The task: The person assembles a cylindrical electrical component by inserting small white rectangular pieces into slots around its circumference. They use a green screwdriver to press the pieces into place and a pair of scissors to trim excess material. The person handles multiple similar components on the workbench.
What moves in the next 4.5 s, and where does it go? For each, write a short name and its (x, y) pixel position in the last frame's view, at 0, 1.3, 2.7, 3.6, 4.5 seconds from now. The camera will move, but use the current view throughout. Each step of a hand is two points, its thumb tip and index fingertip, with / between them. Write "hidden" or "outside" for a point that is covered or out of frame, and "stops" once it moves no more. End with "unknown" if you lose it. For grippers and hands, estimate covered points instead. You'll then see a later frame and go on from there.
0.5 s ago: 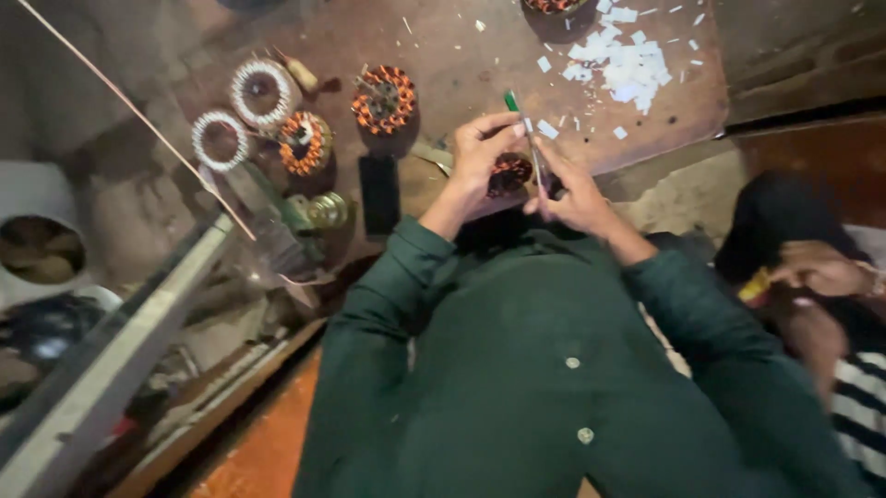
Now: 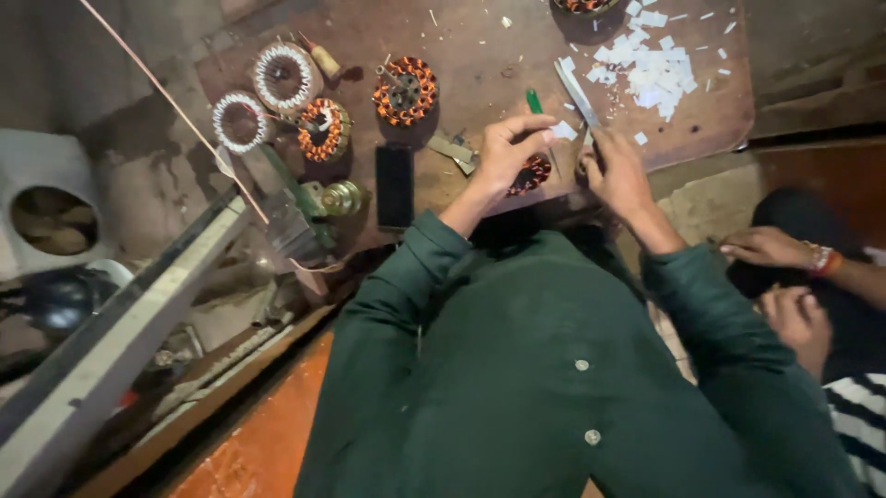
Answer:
copper-wound stator with shaft: (527, 173) (516, 173) (526, 168) (521, 167) (526, 207)
small white insulation piece: (556, 130) (552, 157) (532, 159) hidden hidden
left hand: (549, 135)/(553, 122) (523, 175)/(511, 134) (528, 166)/(526, 148) (524, 166)/(525, 149) (529, 220)/(524, 199)
right hand: (582, 156)/(589, 125) (558, 159)/(558, 149) (548, 167)/(542, 158) (535, 170)/(529, 155) (541, 217)/(544, 191)

